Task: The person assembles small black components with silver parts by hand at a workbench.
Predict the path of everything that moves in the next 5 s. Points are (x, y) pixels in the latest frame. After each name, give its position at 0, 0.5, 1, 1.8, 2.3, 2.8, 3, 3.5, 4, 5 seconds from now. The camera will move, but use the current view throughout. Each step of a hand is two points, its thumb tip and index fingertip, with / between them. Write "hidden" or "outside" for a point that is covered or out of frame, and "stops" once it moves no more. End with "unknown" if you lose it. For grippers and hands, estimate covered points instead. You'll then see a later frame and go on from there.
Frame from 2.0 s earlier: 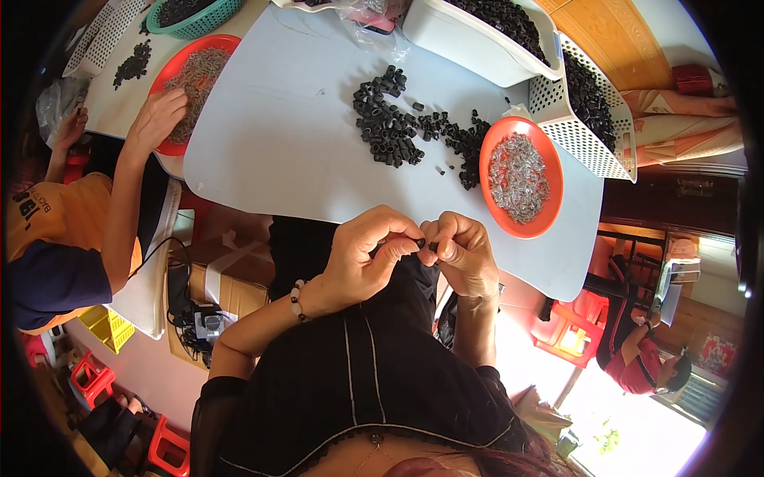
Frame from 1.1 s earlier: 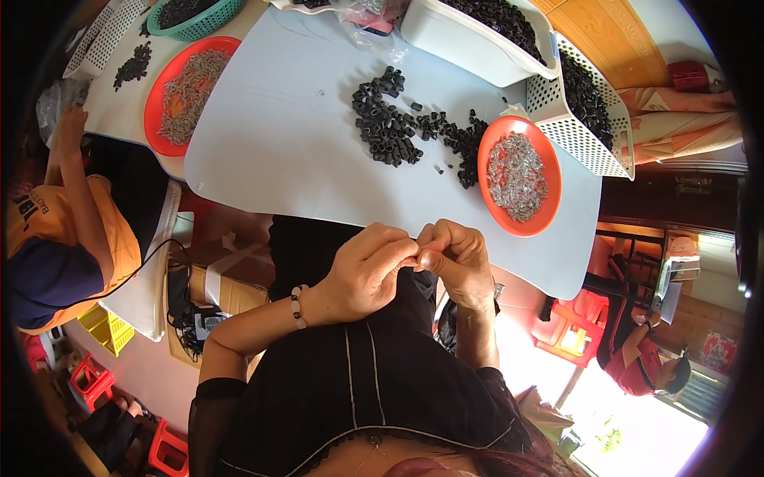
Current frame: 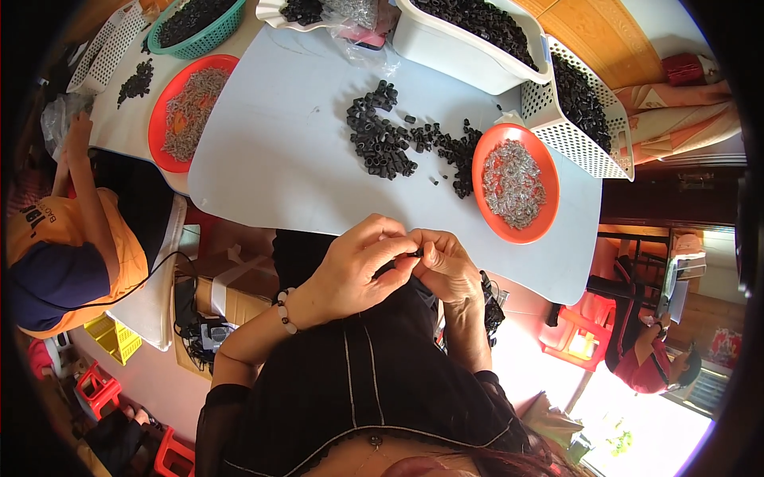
small black plastic shell: hidden hidden hidden hidden (402, 226) (410, 226) (410, 223) (423, 213) (424, 216) (439, 214)
small silver metal spring: hidden hidden hidden hidden hidden hidden hidden (497, 177) (443, 219) (457, 210)
left hand: (409, 261)/(413, 247) (404, 251)/(405, 234) (405, 237)/(402, 232) (392, 225)/(390, 221) (395, 221)/(397, 227) (404, 226)/(411, 223) (404, 223)/(410, 219) (414, 213)/(423, 207) (409, 214)/(424, 212) (446, 220)/(452, 205)
right hand: (435, 244)/(400, 247) (418, 240)/(406, 236) (583, 99)/(588, 90) (417, 124)/(421, 120) (400, 236)/(410, 212) (497, 183)/(503, 179) (490, 183)/(494, 180) (505, 178)/(503, 175) (446, 219)/(446, 212) (466, 209)/(462, 207)

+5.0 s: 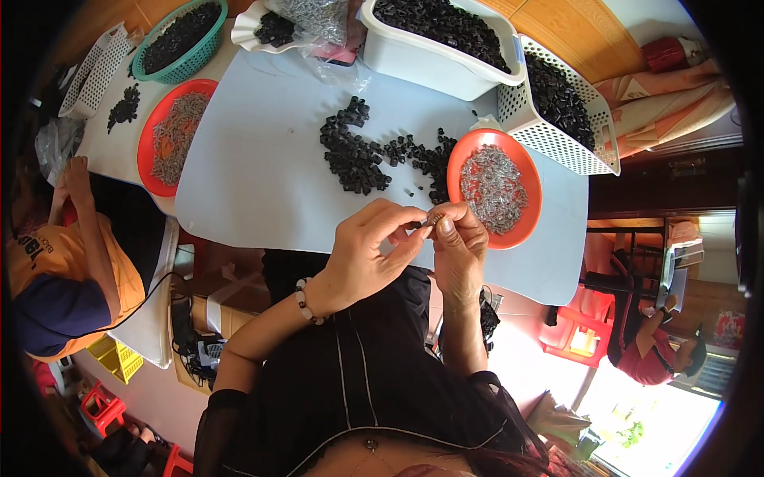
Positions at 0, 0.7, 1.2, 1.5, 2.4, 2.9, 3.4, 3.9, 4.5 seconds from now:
small black plastic shell: (412, 225) hidden hidden hidden (437, 229) (392, 226) (388, 225) (386, 229) (374, 243)
small silver metal spring: (431, 221) (462, 217) (475, 208) (480, 209) (455, 223) (415, 230) (389, 233) (388, 232) hidden
left hand: (420, 231)/(424, 216) (457, 221)/(455, 217) (470, 208)/(468, 204) (475, 205)/(473, 206) (444, 239)/(440, 221) (385, 222)/(402, 229) (374, 213)/(400, 223) (370, 221)/(391, 226) (370, 248)/(380, 239)
right hand: (440, 219)/(437, 217) (471, 220)/(465, 218) (485, 209)/(478, 208) (487, 209)/(485, 207) (460, 223)/(461, 221) (416, 230)/(424, 225) (397, 239)/(398, 231) (394, 236)/(395, 223) (391, 245)/(379, 223)

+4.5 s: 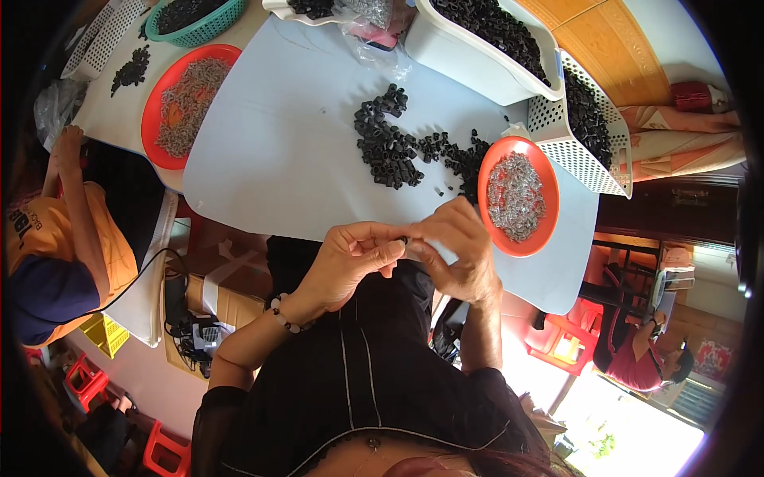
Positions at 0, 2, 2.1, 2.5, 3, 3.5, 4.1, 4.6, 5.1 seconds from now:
small black plastic shell: (403, 242) (397, 228) (397, 228) (406, 241) (410, 250) (410, 261) (401, 245) (397, 236) (390, 246)
small black plastic cap: hidden (439, 189) (438, 194) (423, 242) (420, 250) (415, 261) (408, 246) stops
left hand: (400, 247)/(409, 238) (399, 240)/(403, 224) (400, 239)/(403, 223) (405, 250)/(407, 234) (409, 256)/(411, 242) (403, 261)/(408, 253) (397, 250)/(399, 239) (393, 242)/(393, 232) (385, 252)/(388, 238)
right hand: (420, 244)/(413, 223) (445, 189)/(444, 180) (443, 196)/(442, 187) (425, 245)/(426, 233) (427, 254)/(429, 249) (414, 266)/(423, 261) (408, 250)/(413, 239) (404, 243)/(409, 234) (415, 245)/(416, 234)

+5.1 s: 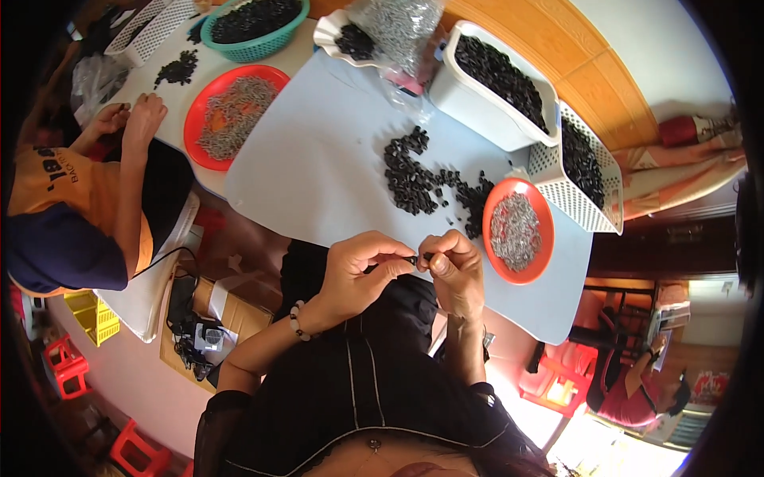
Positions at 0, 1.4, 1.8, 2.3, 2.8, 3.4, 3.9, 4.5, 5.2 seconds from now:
small black plastic shell: (411, 260) (416, 277) (422, 284) (422, 286) (420, 278) (418, 282) (411, 271) (403, 258) (396, 250)
small black plastic cap: (427, 256) (420, 277) (429, 284) (427, 287) (426, 277) (424, 282) hidden hidden (417, 228)
left hand: (406, 265)/(409, 253) (410, 277)/(415, 269) (417, 283)/(422, 273) (419, 286)/(423, 274) (418, 281)/(414, 272) (414, 283)/(413, 275) (405, 283)/(416, 276) (406, 263)/(401, 256) (400, 256)/(396, 249)
right hand: (433, 259)/(433, 252) (418, 279)/(424, 280) (438, 287)/(415, 268) (435, 291)/(412, 273) (430, 280)/(429, 272) (427, 282)/(429, 284) (420, 285)/(423, 286) (423, 250)/(430, 249) (452, 212)/(453, 203)

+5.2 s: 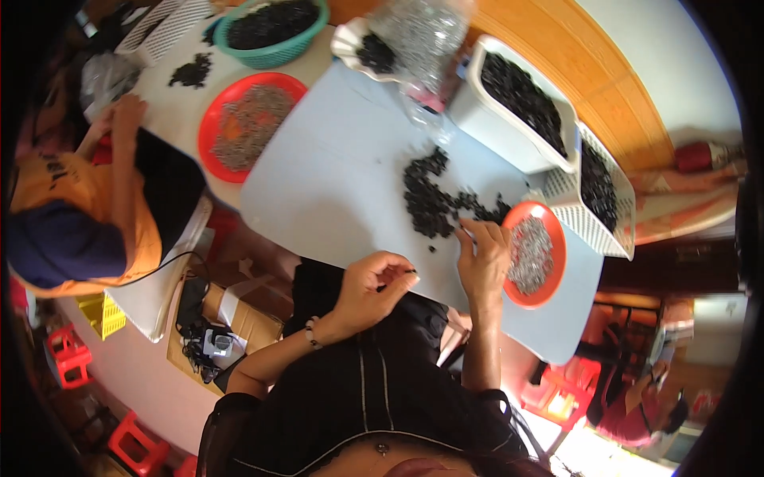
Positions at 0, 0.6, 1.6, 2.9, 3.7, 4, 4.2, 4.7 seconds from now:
small black plastic shell: (411, 272) (416, 271) (420, 274) (430, 288) (427, 297) (426, 300) (429, 295) (430, 289)
small black plastic cap: hidden (469, 245) (449, 261) (438, 290) (431, 297) (433, 296) (433, 295) (437, 291)
left hand: (415, 278)/(411, 270) (419, 277)/(415, 270) (419, 282)/(418, 274) (426, 291)/(427, 283) (423, 294)/(428, 289) (417, 298)/(429, 292) (422, 297)/(427, 288) (428, 293)/(429, 283)
right hand: (468, 234)/(470, 226) (474, 229)/(474, 231) (450, 258)/(451, 253) (447, 290)/(441, 287) (431, 296)/(435, 300) (428, 299)/(434, 302) (434, 293)/(437, 293) (438, 297)/(443, 286)

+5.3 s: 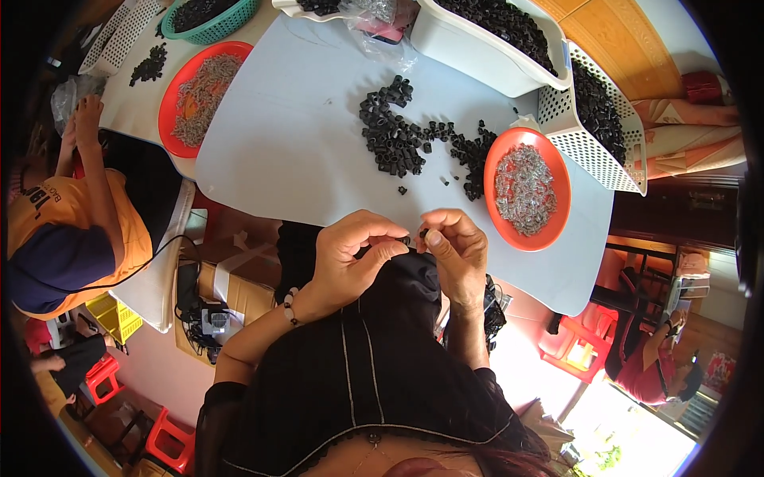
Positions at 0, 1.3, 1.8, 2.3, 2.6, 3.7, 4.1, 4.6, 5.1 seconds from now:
small black plastic shell: (405, 241) (403, 251) (402, 257) (400, 256) (397, 244) (398, 243) (394, 242) (386, 243) (392, 245)
small black plastic cap: (424, 234) (410, 252) (408, 257) (403, 248) (401, 244) (404, 243) (398, 241) (398, 244) (398, 248)
left hand: (400, 246)/(401, 234) (395, 255)/(394, 244) (398, 255)/(397, 249) (386, 254)/(399, 248) (389, 242)/(392, 236) (389, 244)/(392, 235) (387, 251)/(390, 236) stops
right hand: (427, 232)/(428, 223) (412, 256)/(415, 253) (411, 261)/(413, 257) (403, 260)/(408, 257) (402, 245)/(406, 244) (412, 236)/(390, 237) (405, 235)/(393, 240) (393, 233)/(394, 230) (400, 236)/(398, 237)

